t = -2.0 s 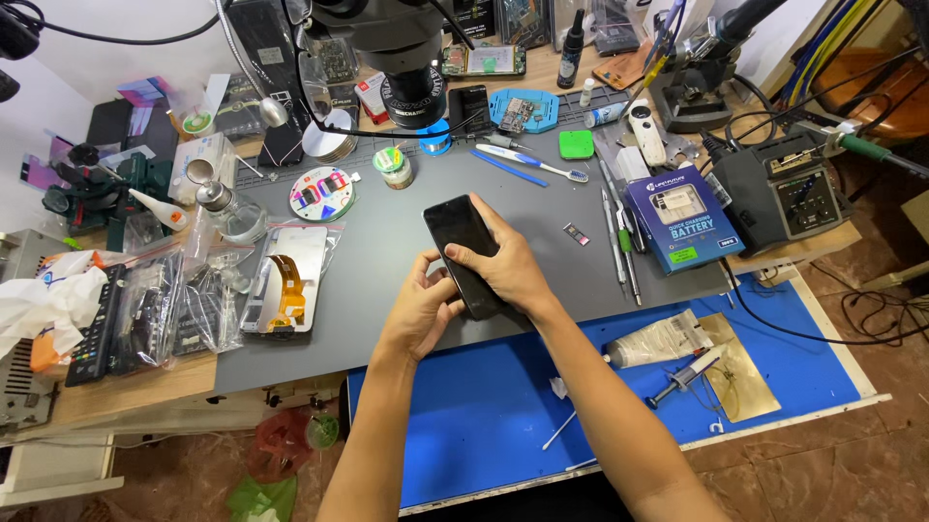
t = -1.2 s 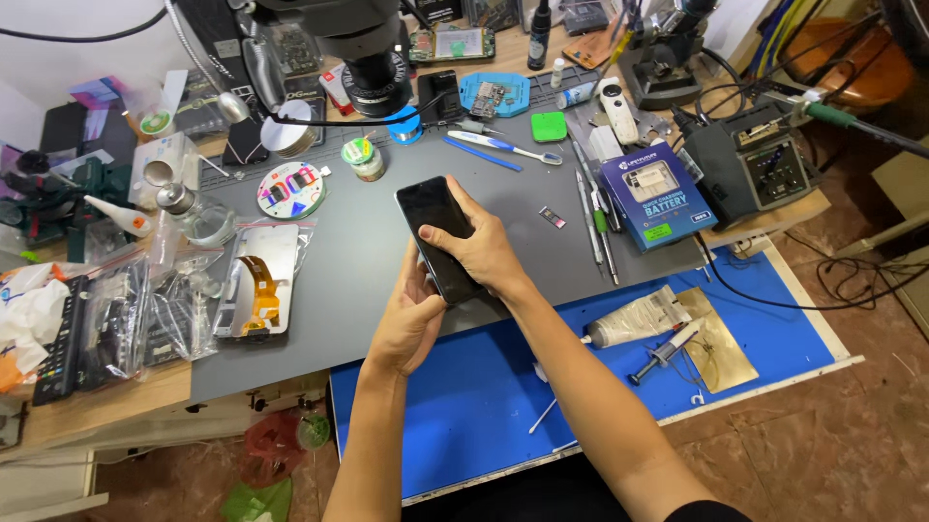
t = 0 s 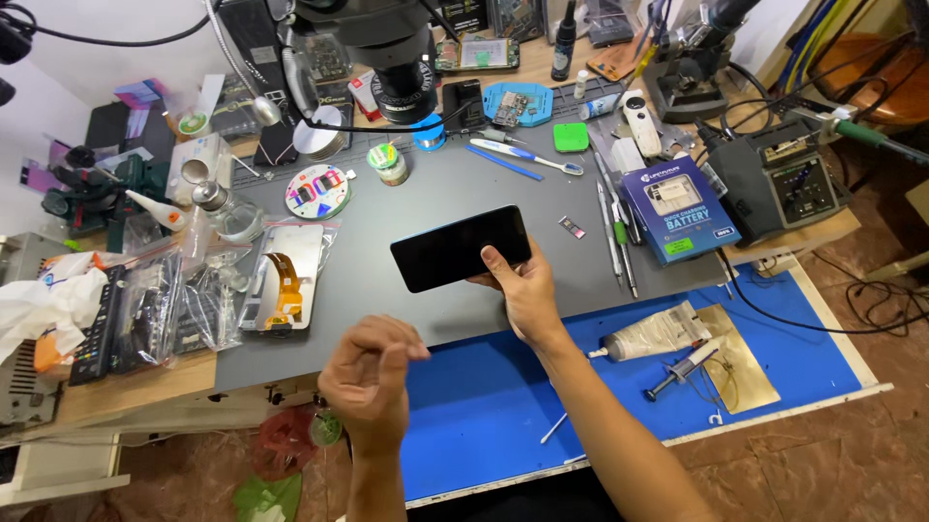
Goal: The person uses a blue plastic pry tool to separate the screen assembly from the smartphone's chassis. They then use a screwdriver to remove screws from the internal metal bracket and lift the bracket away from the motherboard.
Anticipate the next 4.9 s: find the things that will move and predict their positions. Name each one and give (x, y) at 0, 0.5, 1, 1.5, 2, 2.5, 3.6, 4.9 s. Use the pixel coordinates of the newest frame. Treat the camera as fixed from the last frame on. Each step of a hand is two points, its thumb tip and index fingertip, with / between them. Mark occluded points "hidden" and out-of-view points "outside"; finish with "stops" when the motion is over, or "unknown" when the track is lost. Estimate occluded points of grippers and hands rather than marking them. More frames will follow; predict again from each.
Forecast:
black smartphone body with screen: (460, 248) (458, 250) (440, 276) (406, 260) (411, 263) (400, 262) (404, 269) (412, 263)
blue plastic pry tool: (505, 164) (505, 164) (505, 164) (505, 164) (505, 164) (505, 164) (517, 249) (482, 281)
left hand: (403, 340)/(407, 356) (440, 319)/(450, 317) (407, 257)/(378, 241) (445, 264)/(376, 204) (441, 265)/(416, 228) (434, 259)/(408, 235) (437, 262)/(394, 226) (435, 256)/(412, 228)
right hand: (486, 248)/(488, 236) (482, 250)/(487, 241) (467, 287)/(483, 286) (434, 234)/(417, 228) (438, 247)/(427, 235) (459, 203)/(448, 202) (455, 259)/(464, 248) (429, 259)/(436, 261)

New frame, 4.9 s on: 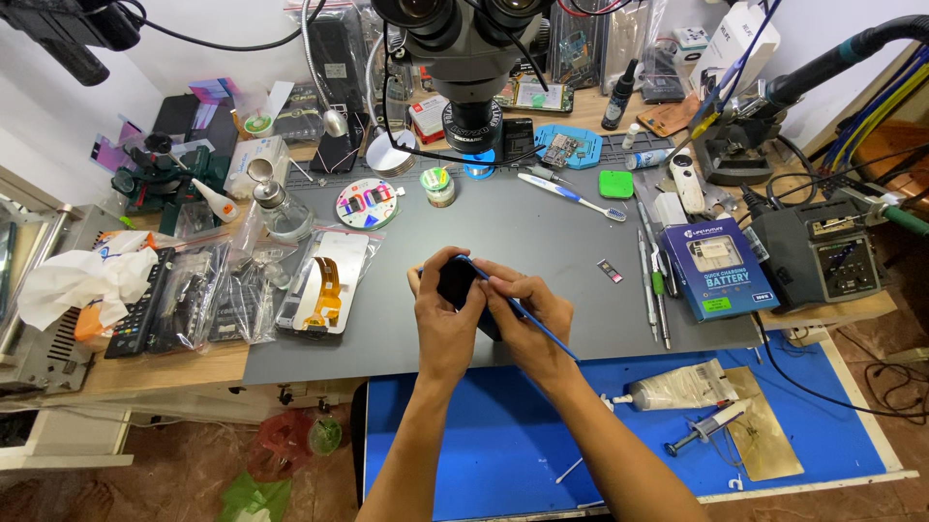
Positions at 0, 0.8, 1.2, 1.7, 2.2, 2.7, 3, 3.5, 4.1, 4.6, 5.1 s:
black smartphone body with screen: (460, 286) (455, 287) (469, 290) (475, 292) (478, 300) (465, 288) (476, 285) (496, 292) (448, 292) stops
blue plastic pry tool: (525, 312) (533, 310) (560, 305) (560, 326) (559, 314) (527, 371) (537, 355) (561, 324) (562, 319) stops
left hand: (481, 282)/(463, 252) (480, 287)/(465, 253) (491, 287)/(484, 266) (501, 291)/(459, 235) (514, 303)/(447, 236) (503, 298)/(451, 239) (499, 287)/(468, 235) (533, 297)/(482, 238) (508, 297)/(493, 284) (510, 290)/(496, 292) (510, 296)/(498, 293)
right hand: (480, 285)/(487, 287) (477, 277)/(490, 283) (499, 282)/(509, 288) (502, 296)/(505, 294) (498, 297)/(501, 297) (478, 300)/(475, 304) (490, 300)/(488, 299) (511, 286)/(516, 292) (523, 299)/(529, 300) (519, 296)/(528, 297) (518, 300)/(522, 299)

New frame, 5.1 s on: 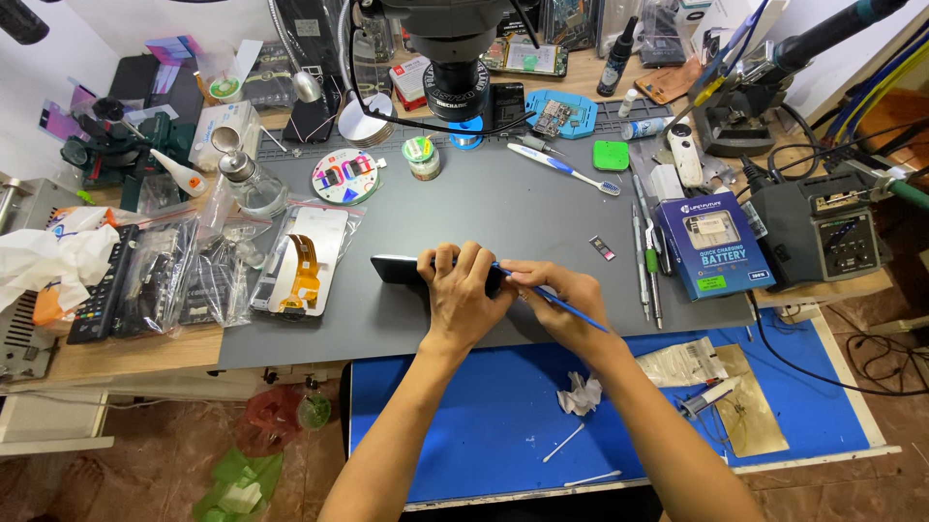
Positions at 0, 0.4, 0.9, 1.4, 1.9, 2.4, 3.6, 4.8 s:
blue plastic pry tool: (555, 299) (545, 289) (530, 307) (534, 291) (513, 324) (512, 311) (506, 305) (508, 301)
left hand: (502, 276)/(490, 274) (502, 276)/(487, 262) (485, 277)/(463, 267) (470, 274)/(437, 259) (467, 271)/(440, 265) (464, 272)/(438, 264) (455, 275)/(370, 234) (437, 259)/(388, 234)
right hand: (510, 282)/(514, 281) (511, 275)/(508, 274) (491, 287)/(489, 290) (488, 278)/(488, 280) (472, 284)/(466, 286) (471, 282)/(469, 286) (465, 285)/(462, 289) (470, 277)/(466, 279)

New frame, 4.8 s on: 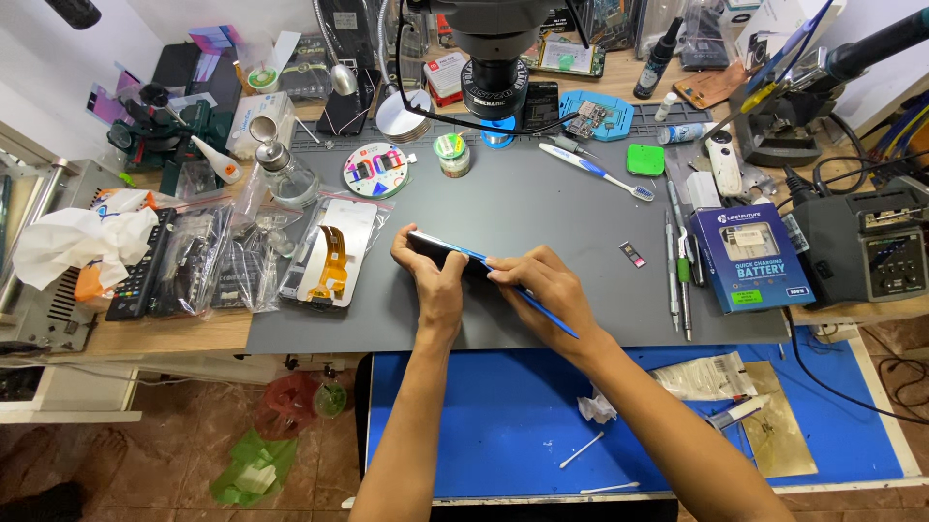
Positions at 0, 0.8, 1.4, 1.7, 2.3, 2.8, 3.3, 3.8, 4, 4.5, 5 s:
black smartphone body with screen: (462, 261) (466, 259) (463, 258) (462, 259) (476, 262) (482, 273) (487, 271) (475, 263) stops
blue plastic pry tool: (534, 304) (538, 295) (541, 297) (540, 297) (575, 191) (509, 224) stops
left hand: (463, 258)/(415, 230) (445, 245)/(419, 225) (422, 234)/(414, 224) (419, 234)/(414, 224) (429, 225)/(428, 222) (428, 239)/(433, 242) (431, 238)/(436, 243) (468, 267)/(441, 225) (466, 262)/(414, 222) (493, 282)/(419, 226) (493, 280)/(419, 227)
right hand: (498, 278)/(494, 279) (498, 269)/(497, 269) (497, 268)/(495, 270) (497, 268)/(495, 271) (554, 218)/(557, 207) (548, 237)/(516, 242) (551, 234)/(524, 240) (540, 275)/(524, 263) (529, 273)/(511, 264) (515, 300)/(509, 275) (508, 291)/(508, 261)

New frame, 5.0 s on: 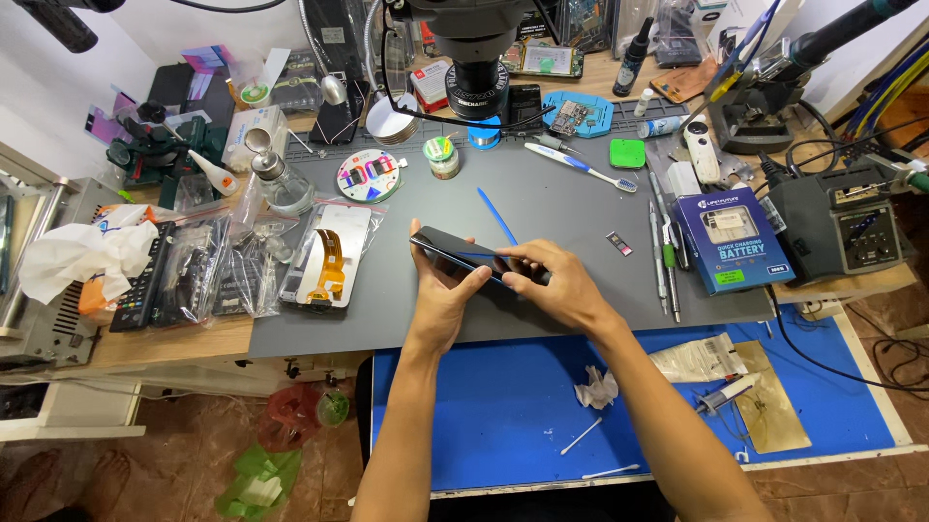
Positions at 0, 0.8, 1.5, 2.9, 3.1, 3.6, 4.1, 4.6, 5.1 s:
black smartphone body with screen: (470, 255) (480, 256) (485, 255) (478, 250) (481, 251) (487, 240) (507, 224) (549, 222) (545, 230)
blue-edged phone back cover: hidden hidden hidden (472, 262) (473, 267) (474, 265) (475, 261) (455, 257) (454, 261)
left hand: (487, 271)/(413, 225) (449, 262)/(423, 233) (436, 252)/(425, 235) (469, 256)/(428, 224) (466, 256)/(430, 225) (463, 258)/(432, 225) (457, 255)/(432, 222) (435, 244)/(421, 221) (433, 249)/(424, 224)
right hand: (502, 280)/(500, 252) (490, 284)/(504, 247) (490, 286)/(505, 249) (496, 273)/(498, 248) (500, 260)/(498, 245) (519, 249)/(508, 239) (544, 222)/(516, 229) (583, 222)/(566, 231) (565, 230)/(574, 232)

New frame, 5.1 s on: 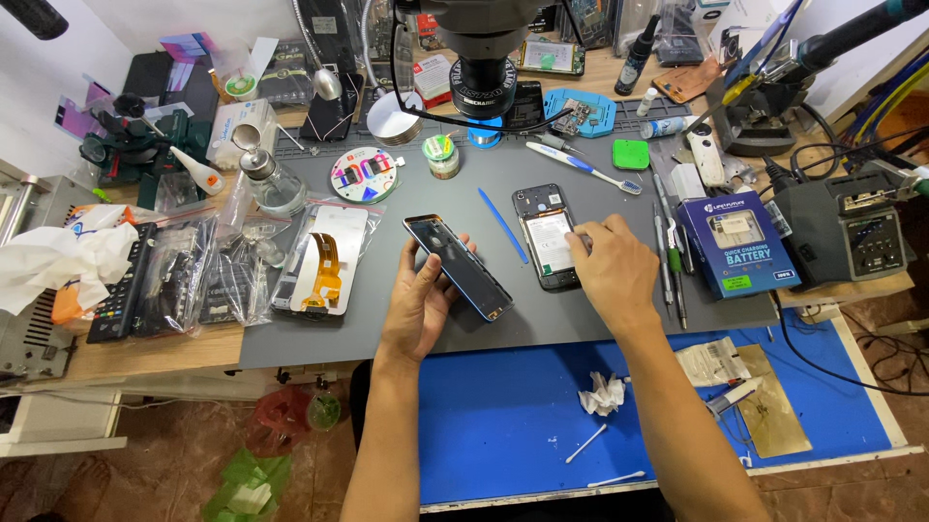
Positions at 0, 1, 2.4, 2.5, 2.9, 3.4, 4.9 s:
black smartphone body with screen: (549, 236) (549, 236) (549, 236) (549, 236) (549, 236) (549, 236) (490, 264)
blue-edged phone back cover: (457, 267) (459, 267) (463, 268) (464, 267) (465, 269) (455, 264) (428, 244)
left hand: (436, 255)/(425, 228) (444, 260)/(428, 224) (453, 260)/(428, 222) (452, 259)/(428, 223) (451, 259)/(430, 222) (432, 249)/(433, 220) (496, 268)/(481, 241)
right hand: (571, 234)/(579, 235) (472, 259)/(476, 260) (465, 240)/(469, 249) (464, 242)/(469, 250) (467, 242)/(471, 245) (470, 240)/(465, 247) (481, 305)/(516, 246)

